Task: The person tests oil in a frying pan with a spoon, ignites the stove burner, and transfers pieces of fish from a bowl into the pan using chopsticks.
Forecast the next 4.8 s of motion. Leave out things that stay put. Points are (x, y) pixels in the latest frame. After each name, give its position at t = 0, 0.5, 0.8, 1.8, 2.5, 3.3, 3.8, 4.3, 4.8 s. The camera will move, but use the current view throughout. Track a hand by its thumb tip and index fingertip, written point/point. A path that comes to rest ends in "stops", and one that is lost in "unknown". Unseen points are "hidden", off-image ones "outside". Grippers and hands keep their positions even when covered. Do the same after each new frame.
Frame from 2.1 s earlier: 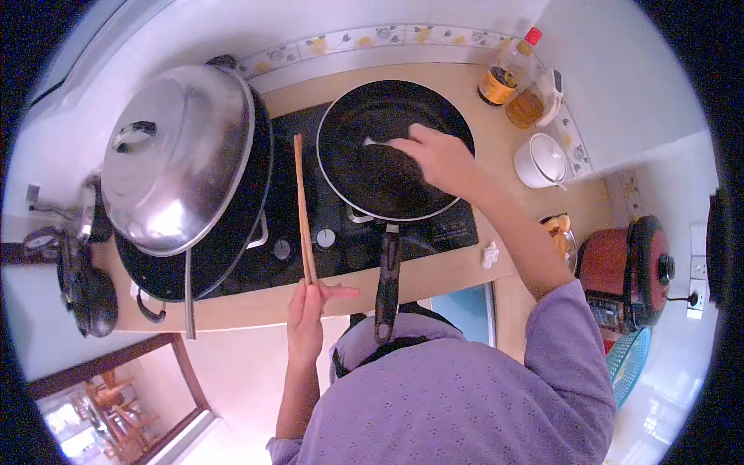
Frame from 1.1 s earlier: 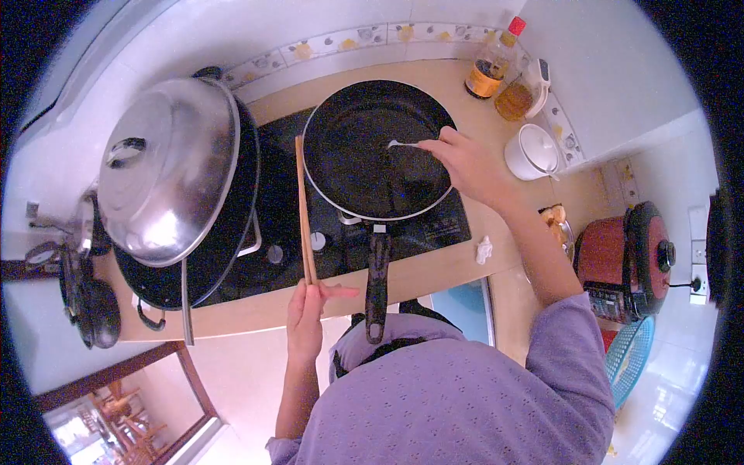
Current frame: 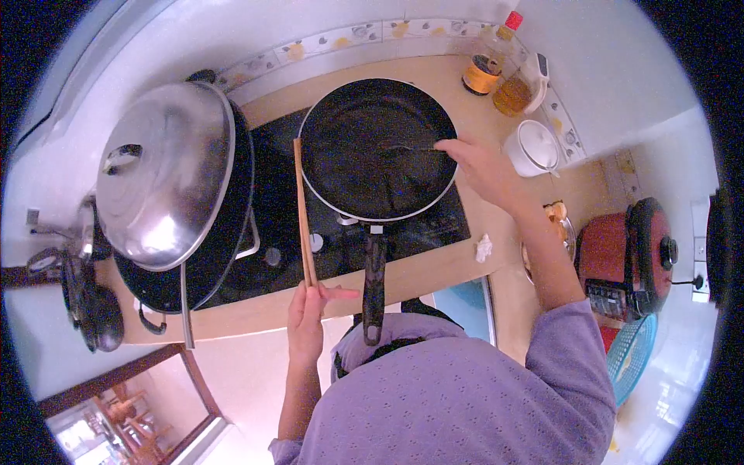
metal spoon: (416, 149) (421, 134) (414, 134) (440, 140) (424, 163) stops
pair of wooden chopsticks: (303, 219) (305, 218) (305, 218) (329, 212) (346, 197) (355, 198) (356, 198) (351, 195) (351, 194)
left hand: (313, 287)/(326, 293) (311, 287)/(324, 294) (311, 288)/(326, 294) (309, 266)/(305, 267) (328, 222)/(320, 234) (331, 225)/(323, 238) (335, 223)/(325, 235) (322, 224)/(318, 236) (320, 224)/(315, 236)
right hand: (455, 155)/(441, 143) (459, 151)/(441, 136) (452, 154)/(433, 137) (469, 158)/(461, 148) (442, 183)/(437, 166) (434, 189)/(429, 171) (436, 186)/(430, 170) unknown

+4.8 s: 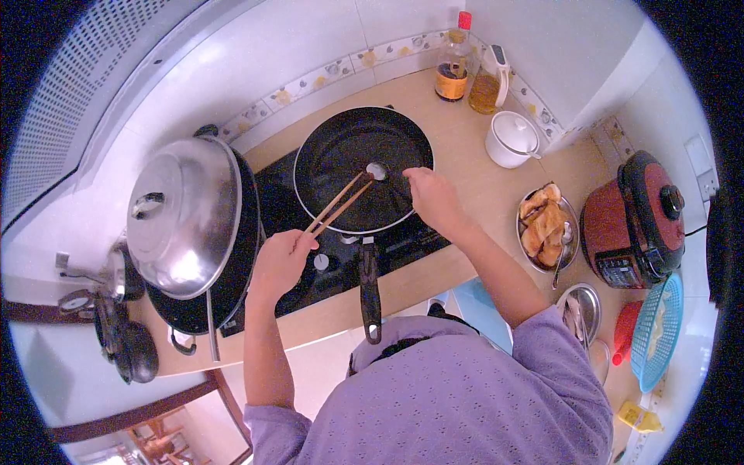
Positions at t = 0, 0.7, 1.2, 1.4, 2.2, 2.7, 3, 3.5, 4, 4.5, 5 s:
metal spoon: (394, 174) (395, 176) (398, 165) (402, 171) (571, 241) (566, 243) (577, 244) (580, 243) (568, 247) stops
pair of wooden chopsticks: (334, 210) (337, 204) (319, 198) (322, 197) (509, 213) (516, 219) (516, 225) (513, 232) (508, 233) (536, 249) (556, 247)
left hand: (310, 238)/(310, 250) (320, 229)/(317, 241) (300, 233)/(303, 242) (300, 238)/(302, 245) (506, 224)/(490, 225) (508, 232)/(492, 232) (510, 235)/(495, 236) (504, 242)/(486, 243) (500, 244)/(484, 244) (531, 280)/(521, 291) (512, 306)/(512, 300)
right hand: (414, 179)/(409, 172) (415, 182)/(411, 175) (426, 167)/(419, 165) (434, 172)/(426, 167) (578, 275)/(586, 260) (571, 280)/(579, 259) (579, 277)/(588, 262) (582, 271)/(590, 257) (573, 271)/(575, 269) (528, 277)/(540, 255) (553, 266)/(564, 255)

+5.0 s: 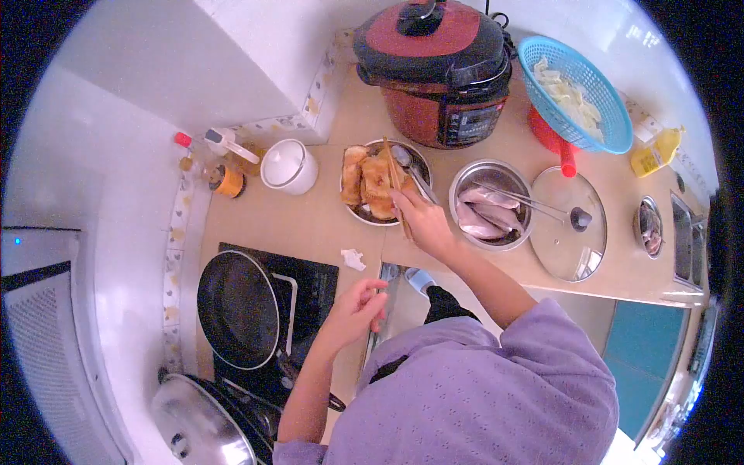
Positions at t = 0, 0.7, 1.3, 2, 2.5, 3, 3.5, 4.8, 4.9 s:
left hand: (385, 296)/(387, 286) (380, 311)/(385, 303) (363, 354)/(366, 341) (368, 373)/(355, 372) (588, 1)/outside (185, 448)/(165, 428) outside (397, 457)/(401, 453) (396, 457)/(399, 453)
right hand: (400, 212)/(395, 194) (404, 221)/(398, 199) (363, 244)/(345, 223) (133, 329)/(116, 322) (652, 130)/(644, 80) (397, 379)/(385, 369) (284, 399)/(273, 383) (291, 389)/(277, 384) (290, 390)/(276, 385)

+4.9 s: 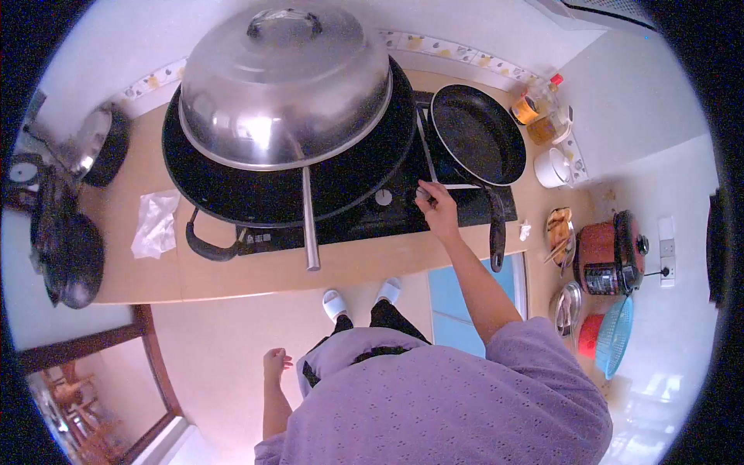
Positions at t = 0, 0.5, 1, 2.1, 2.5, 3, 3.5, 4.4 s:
black frying pan: (479, 135) (479, 135) (479, 135) (510, 136) (523, 134) (525, 134) (527, 129) (537, 121)
left hand: (283, 350)/(285, 350) (282, 349)/(284, 349) (283, 353)/(284, 353) (328, 331)/(327, 331) (322, 340)/(323, 340) (324, 335)/(323, 337) (318, 340)/(318, 340) (319, 329)/(316, 329)
right hand: (419, 201)/(421, 183) (420, 201)/(419, 184) (421, 203)/(417, 185) (528, 210)/(516, 219) (563, 184)/(553, 191) (559, 186)/(553, 195) (543, 243)/(541, 235) (546, 270)/(539, 257)

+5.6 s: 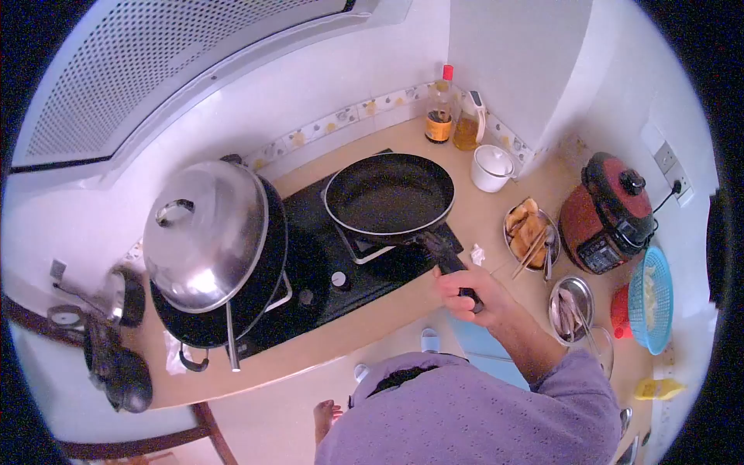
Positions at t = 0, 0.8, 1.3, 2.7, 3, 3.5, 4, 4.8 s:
black frying pan: (389, 195) (388, 174) (398, 152) (392, 133) (403, 132) (415, 144) (404, 191) (379, 206)
left hand: (332, 401)/(333, 402) (328, 397)/(331, 397) (318, 402)/(319, 403) (306, 406)/(308, 407) (316, 408)/(315, 409) (318, 405)/(319, 406) (331, 404)/(334, 404) (320, 403)/(321, 404)
right hand: (444, 277)/(443, 278) (434, 297)/(438, 286) (432, 314)/(436, 300) (440, 332)/(438, 314) (441, 329)/(438, 306) (447, 318)/(447, 291) (464, 300)/(467, 288) (474, 334)/(459, 318)

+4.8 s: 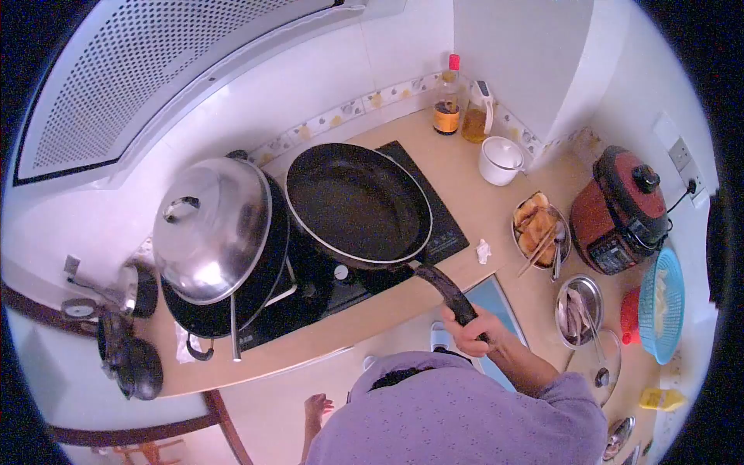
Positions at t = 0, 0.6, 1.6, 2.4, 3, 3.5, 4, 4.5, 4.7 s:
black frying pan: (358, 205) (374, 177) (369, 212) (398, 204) (391, 197) stops
pair of metal chopsticks: (595, 335) (595, 335) (595, 335) (595, 335) (595, 335) (596, 332) (615, 360) (605, 379) (596, 371)
left hand: (323, 394)/(325, 395) (327, 408)/(328, 409) (353, 391)/(357, 393) (442, 272)/(438, 283) (432, 318)/(455, 320) (559, 339)/(553, 327) (561, 335)/(560, 330) (565, 350)/(562, 327) (558, 358)/(556, 333)
right hand: (467, 335)/(453, 317) (425, 273)/(426, 263) unknown

